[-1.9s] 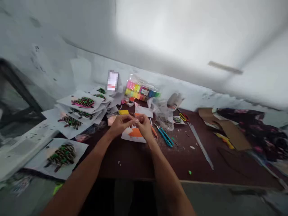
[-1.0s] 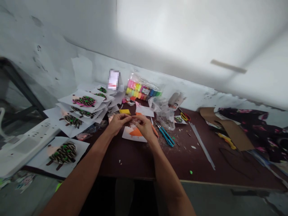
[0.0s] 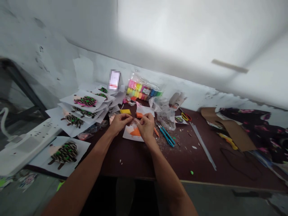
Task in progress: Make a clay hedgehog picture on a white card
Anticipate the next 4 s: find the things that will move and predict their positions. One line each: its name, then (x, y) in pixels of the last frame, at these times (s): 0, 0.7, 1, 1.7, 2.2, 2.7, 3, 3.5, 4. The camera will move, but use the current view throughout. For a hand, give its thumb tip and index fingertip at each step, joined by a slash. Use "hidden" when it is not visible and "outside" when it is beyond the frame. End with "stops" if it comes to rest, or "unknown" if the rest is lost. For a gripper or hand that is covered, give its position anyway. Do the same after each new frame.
small clear plastic bag: (134, 121) (132, 121) (132, 121) (132, 121) (131, 120) (129, 119) (125, 121) (125, 125) (126, 127)
left hand: (134, 118)/(132, 120) (133, 117)/(130, 119) (134, 117)/(131, 119) (135, 118)/(132, 122) (133, 116)/(131, 118) (129, 116)/(129, 114) (128, 114)/(127, 119) (134, 118)/(130, 122) (134, 118)/(132, 124)
right hand: (135, 119)/(141, 125) (136, 121)/(132, 120) (133, 119)/(131, 121) (132, 120)/(131, 121) (132, 119)/(134, 124) (138, 116)/(136, 115) (134, 118)/(134, 118) (131, 120)/(130, 121) (131, 118)/(134, 121)

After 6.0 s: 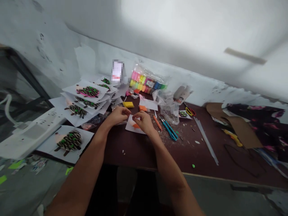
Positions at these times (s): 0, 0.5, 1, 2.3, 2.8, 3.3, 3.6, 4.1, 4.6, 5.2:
small clear plastic bag: hidden hidden hidden hidden hidden hidden (124, 116) (139, 112) (146, 111) (145, 110)
left hand: (128, 117)/(131, 115) (126, 125)/(131, 118) (126, 125)/(131, 117) (126, 125)/(130, 118) (126, 125)/(130, 118) (129, 121)/(130, 117) (126, 107)/(129, 107) (137, 113)/(135, 108) (124, 105)/(126, 105) (127, 109)/(131, 106)
right hand: (133, 118)/(131, 118) (130, 120)/(128, 120) (130, 120)/(128, 120) (134, 121)/(128, 118) (135, 120)/(129, 119) (142, 115)/(136, 111) (147, 112)/(143, 108) (135, 112)/(135, 114) (148, 109)/(149, 106) (146, 111)/(146, 106)

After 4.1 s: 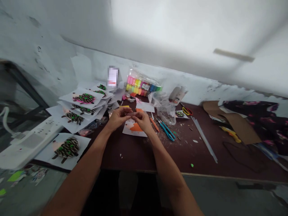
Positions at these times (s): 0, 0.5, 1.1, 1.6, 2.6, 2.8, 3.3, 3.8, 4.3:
small clear plastic bag: (132, 115) (140, 113) (139, 112) (133, 114) (135, 112) stops
left hand: (133, 115)/(130, 111) (120, 109)/(122, 109) (123, 113)/(128, 109) (124, 114)/(130, 109) (127, 114)/(133, 112) (128, 114)/(133, 112) (128, 113)/(133, 113) (125, 111)/(129, 108) (120, 106)/(126, 104)
right hand: (131, 116)/(131, 117) (143, 111)/(145, 109) (142, 114)/(142, 109) (140, 114)/(138, 111) (134, 102)/(131, 100) (135, 102)/(132, 102) (134, 103)/(132, 104) (140, 107)/(137, 107) (141, 110)/(139, 111)

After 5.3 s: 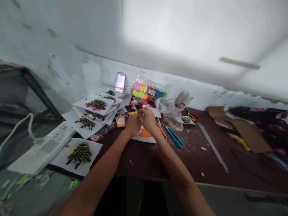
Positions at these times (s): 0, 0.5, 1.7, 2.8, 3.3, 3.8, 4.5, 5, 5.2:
left hand: (140, 121)/(141, 118) (141, 120)/(145, 118) (143, 117)/(141, 114) (143, 118)/(139, 114) (144, 118)/(139, 115) (144, 121)/(140, 116) (144, 118)/(140, 117) stops

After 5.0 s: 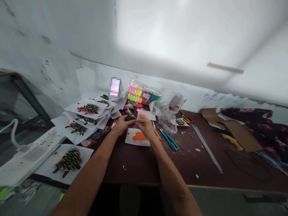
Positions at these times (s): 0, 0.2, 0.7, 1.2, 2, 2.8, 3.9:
left hand: (138, 121)/(134, 119) (138, 120)/(135, 119) (139, 121)/(135, 119) (135, 120)/(133, 117) (130, 118)/(130, 116) (138, 116)/(136, 119) (137, 119)/(135, 117)
right hand: (136, 123)/(134, 124) (136, 122)/(135, 124) (137, 122)/(136, 123) (143, 118)/(141, 117) (138, 120)/(136, 122) (140, 120)/(135, 117) (140, 117)/(140, 117)

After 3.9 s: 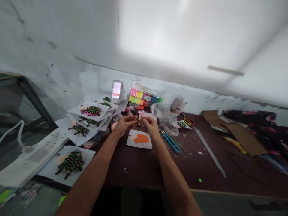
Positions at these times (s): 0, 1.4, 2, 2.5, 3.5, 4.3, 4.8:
left hand: (138, 121)/(136, 119) (139, 120)/(136, 124) (142, 123)/(138, 127) (142, 124)/(139, 126) (142, 124)/(140, 128) (130, 128)/(137, 127) (131, 131)/(136, 130)
right hand: (142, 119)/(142, 119) (140, 121)/(142, 124) (143, 124)/(142, 128) (150, 123)/(150, 122) (143, 126)/(141, 127) (145, 132)/(144, 133) (140, 136)/(139, 137)

